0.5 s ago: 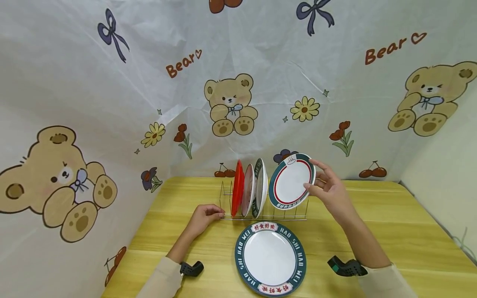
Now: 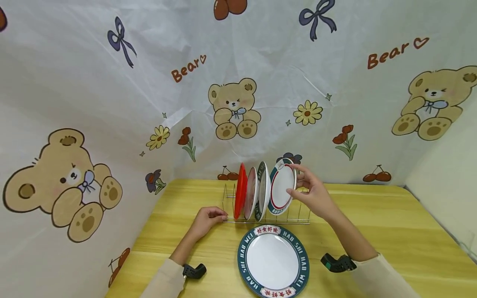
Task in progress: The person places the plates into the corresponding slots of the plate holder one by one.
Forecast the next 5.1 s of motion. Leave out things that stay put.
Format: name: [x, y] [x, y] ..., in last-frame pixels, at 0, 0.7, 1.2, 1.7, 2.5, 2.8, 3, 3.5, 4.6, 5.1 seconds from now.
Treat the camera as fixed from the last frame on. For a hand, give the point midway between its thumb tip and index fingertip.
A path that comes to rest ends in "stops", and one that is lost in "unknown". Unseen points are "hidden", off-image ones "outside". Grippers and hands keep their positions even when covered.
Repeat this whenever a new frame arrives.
small white plate with teal rim and red ring: [282, 187] [276, 192] stops
right hand: [293, 179] [281, 185] [279, 187] [287, 201] [289, 226] [288, 233] [287, 236] [288, 239] [291, 237] [291, 235]

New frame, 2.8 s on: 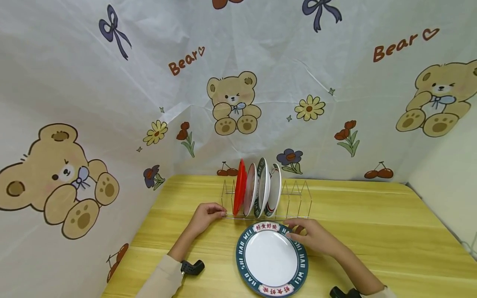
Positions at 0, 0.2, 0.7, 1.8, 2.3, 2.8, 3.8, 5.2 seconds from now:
large white plate with lettered teal rim: [271, 258] [271, 258] [272, 259] [270, 258] [271, 258] [275, 248] [300, 196] [316, 167]
right hand: [288, 231] [286, 234] [287, 237] [290, 235] [291, 234] [301, 221] [338, 186] [340, 165]

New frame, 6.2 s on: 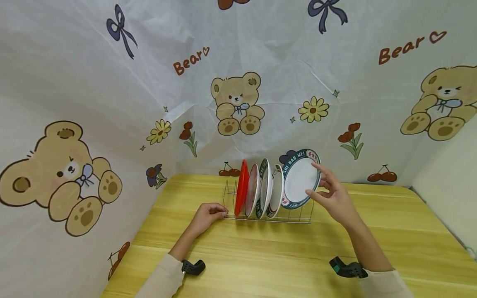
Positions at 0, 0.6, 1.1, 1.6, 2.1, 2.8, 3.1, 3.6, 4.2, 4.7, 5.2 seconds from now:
large white plate with lettered teal rim: [300, 179] [299, 178] [294, 181] [292, 181] [289, 181] [289, 182] [288, 183] [287, 188] stops
right hand: [315, 178] [309, 180] [300, 185] [298, 184] [294, 171] [293, 165] [292, 168] [291, 175] [305, 172] [316, 188] [315, 195]

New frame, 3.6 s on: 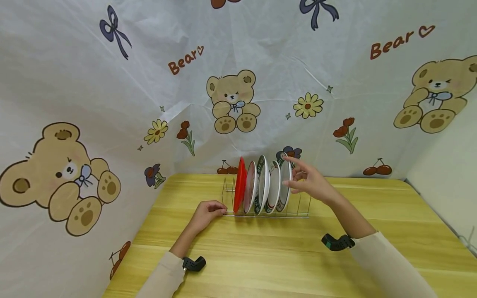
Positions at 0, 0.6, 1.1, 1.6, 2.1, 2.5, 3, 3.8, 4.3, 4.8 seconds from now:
small white plate with teal rim and red ring: [274, 188] [274, 188] [274, 188] [275, 187] [281, 185] [283, 184] [283, 184] [288, 180] [287, 173] [286, 171]
large white plate with lettered teal rim: [284, 184] [285, 186] [285, 186] [287, 186] [292, 182] [294, 179] [294, 179] [295, 174] [291, 168] [289, 165]
metal wire plate rack: [266, 199] [266, 199] [266, 199] [266, 200] [268, 203] [268, 203] [268, 203] [271, 205] [273, 208] [274, 210]
left hand: [229, 211] [229, 211] [228, 208] [229, 212] [236, 221] [230, 217] [218, 184] [235, 194] [241, 204] [244, 209]
right hand: [287, 171] [300, 168] [313, 183] [311, 190] [312, 182] [314, 179] [310, 185] [306, 186] [309, 180] [317, 178]

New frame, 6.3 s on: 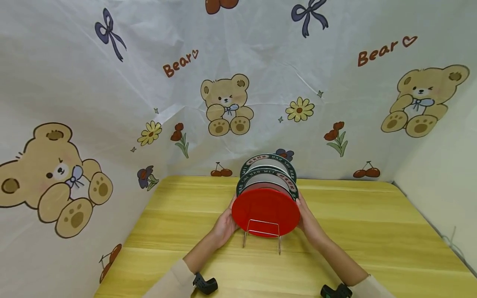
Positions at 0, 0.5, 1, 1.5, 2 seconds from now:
left hand: [240, 202] [238, 200] [235, 198] [219, 179] [208, 156]
right hand: [300, 194] [299, 195] [302, 197] [324, 179] [346, 159]

